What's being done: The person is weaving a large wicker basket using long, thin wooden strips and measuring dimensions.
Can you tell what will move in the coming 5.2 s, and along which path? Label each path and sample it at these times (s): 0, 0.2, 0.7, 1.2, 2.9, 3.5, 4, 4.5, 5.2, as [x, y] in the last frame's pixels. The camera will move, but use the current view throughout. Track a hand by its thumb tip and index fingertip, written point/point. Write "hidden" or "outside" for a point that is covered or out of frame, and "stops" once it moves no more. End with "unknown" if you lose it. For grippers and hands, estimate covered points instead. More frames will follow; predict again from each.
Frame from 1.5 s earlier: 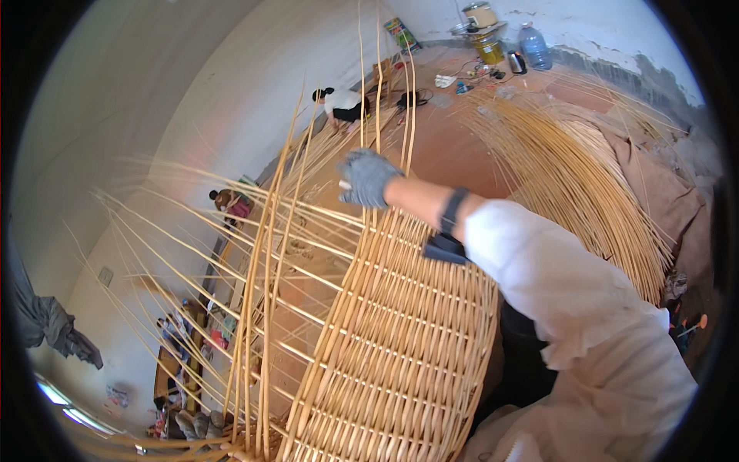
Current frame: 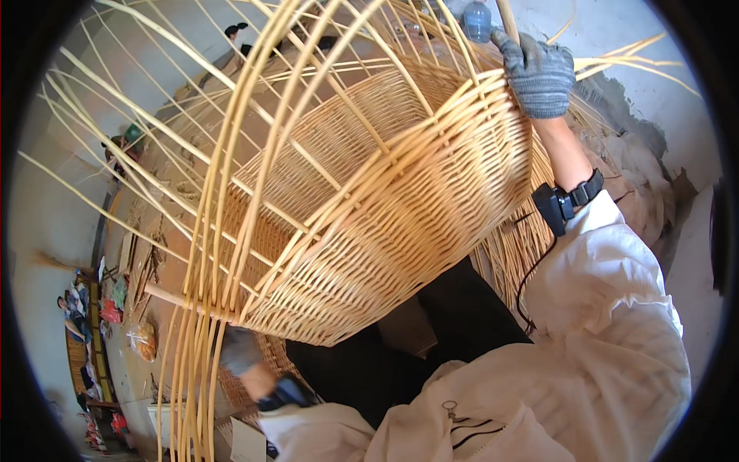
large wicker basket: [375, 214] [379, 209] [377, 243] [430, 220] [383, 269] stops
left hand: [203, 319]/[218, 300] [233, 322]/[239, 299] [244, 316]/[245, 327] [416, 151]/[376, 132] [237, 290]/[239, 292] [236, 304]/[231, 313] [224, 302]/[233, 308] stops
right hand: [507, 46]/[493, 31] [474, 41]/[490, 49] [419, 78]/[437, 82] [589, 208]/[590, 210] [435, 124]/[430, 122] [431, 110]/[435, 107] [429, 113]/[436, 109] stops

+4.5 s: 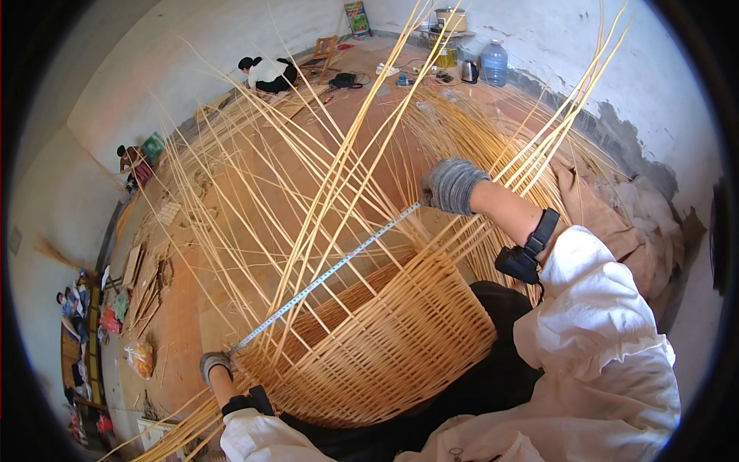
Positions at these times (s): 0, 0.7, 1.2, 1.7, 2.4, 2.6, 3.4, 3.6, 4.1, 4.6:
large wicker basket: [369, 341] [369, 341] [369, 341] [374, 340] [362, 344] [368, 346] [390, 302] [376, 327] [371, 328] [366, 340]
tape measure: [329, 273] [329, 272] [327, 288] [529, 297] hidden hidden hidden hidden hidden hidden
left hand: [221, 351]/[228, 359] [222, 350]/[226, 356] [214, 346]/[218, 348] [433, 301]/[419, 279] [444, 258]/[422, 255] [436, 235]/[434, 249] [241, 259]/[256, 249] [253, 322]/[271, 314] [301, 373]/[287, 360] [453, 288]/[406, 249]
right hand: [426, 200]/[435, 192] [425, 198]/[441, 189] [431, 217]/[435, 205] [579, 317]/[576, 311] [492, 216]/[486, 218] [483, 301]/[474, 275] [460, 243]/[463, 224] [438, 296]/[453, 263] [464, 276]/[474, 247] [499, 244]/[485, 250]

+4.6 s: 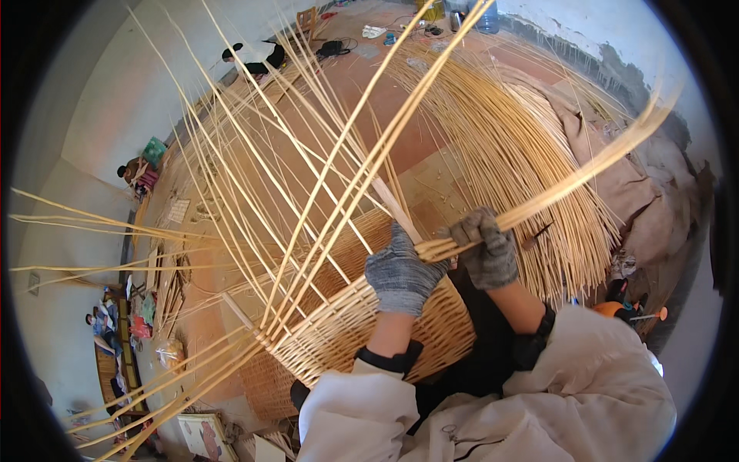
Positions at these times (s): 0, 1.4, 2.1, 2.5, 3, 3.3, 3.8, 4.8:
large wicker basket: [364, 318] [365, 335] [355, 333] [373, 314] [365, 328] [368, 319] [361, 329] [371, 326]
left hand: [444, 259]/[390, 222] [291, 322]/[284, 316] [293, 327]/[284, 319] [295, 336]/[285, 330] [288, 351]/[279, 344] [298, 307]/[286, 303] [302, 308]/[305, 313] [297, 290]/[287, 294]
right hand: [485, 211]/[471, 218] [356, 297]/[338, 290] [238, 251]/[230, 246] [287, 334]/[287, 325] [304, 283]/[308, 291] [306, 291]/[307, 293] [265, 245]/[255, 229] [340, 245]/[338, 250]

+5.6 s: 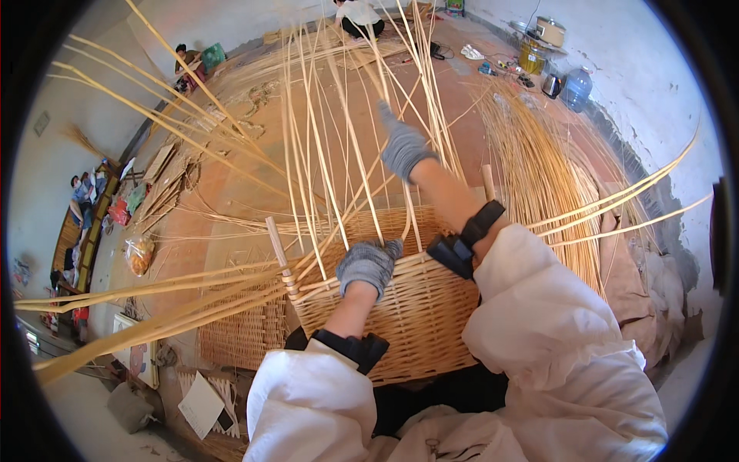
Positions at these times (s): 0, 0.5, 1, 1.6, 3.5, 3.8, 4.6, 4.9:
large wicker basket: [398, 303] [399, 308] [410, 297] [395, 298] [381, 335] [414, 308] [389, 311] [389, 306]
left hand: [406, 238]/[390, 248] [416, 231]/[374, 241] [470, 232]/[452, 239] [475, 277]/[459, 234] [363, 262]/[358, 254] [317, 207]/[332, 205] [327, 267]/[326, 271] [325, 259]/[323, 265]
right hand: [396, 132]/[400, 115] [510, 187]/[500, 175] [510, 150]/[512, 153] [512, 249]/[522, 236] [293, 297]/[311, 289] [286, 310]/[298, 323] [404, 213]/[410, 218] [324, 181]/[327, 171]

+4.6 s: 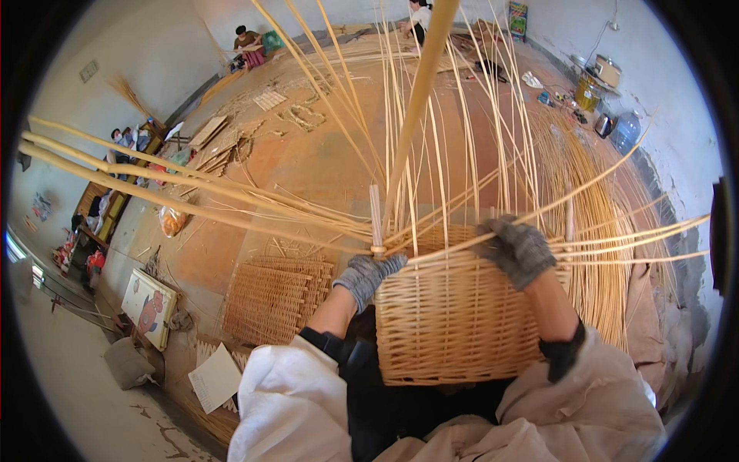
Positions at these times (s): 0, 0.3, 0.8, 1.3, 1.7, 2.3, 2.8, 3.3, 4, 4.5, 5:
large wicker basket: [456, 310] [455, 305] [441, 311] [468, 306] [452, 309] [456, 308] [456, 309] [467, 301] [467, 304] [466, 300] [461, 310]
left hand: [406, 256]/[398, 260] [403, 248]/[394, 254] [398, 244]/[389, 253] [312, 282]/[317, 260] [384, 258]/[391, 237] [447, 234]/[433, 248] [462, 229]/[435, 232] [513, 255]/[492, 244] [503, 240]/[477, 236] [543, 274]/[524, 233] [397, 268]/[376, 253]
right hand: [494, 217]/[497, 222] [425, 171]/[428, 163] [428, 125]/[424, 125] [516, 205]/[508, 209] [490, 223]/[476, 220] [438, 160]/[446, 151] [554, 209]/[549, 207] [584, 215]/[581, 216] [510, 162]/[511, 140] [597, 218]/[597, 216] [448, 234]/[442, 231]

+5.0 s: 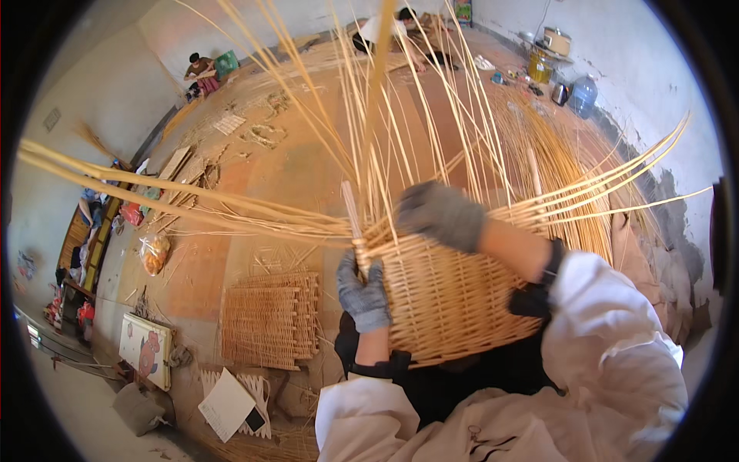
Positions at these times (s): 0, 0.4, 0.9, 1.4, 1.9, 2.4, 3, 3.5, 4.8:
large wicker basket: [450, 289] [442, 288] [458, 284] [443, 286] [445, 285] [439, 286] [444, 288] [454, 284] [457, 268]
left hand: [381, 260]/[358, 251] [385, 269]/[367, 254] [387, 267]/[369, 251] [372, 263]/[348, 258] [385, 235]/[375, 232] [400, 240]/[391, 244] [404, 214]/[375, 223] [456, 213]/[436, 221] [526, 207]/[501, 172]
right hand: [422, 219]/[417, 217] [408, 197]/[410, 197] [477, 227]/[463, 218] [430, 178]/[421, 189] [437, 211]/[440, 216] [396, 166]/[383, 146] [455, 200]/[443, 196] [445, 141]/[451, 133] [557, 128]/[550, 132]

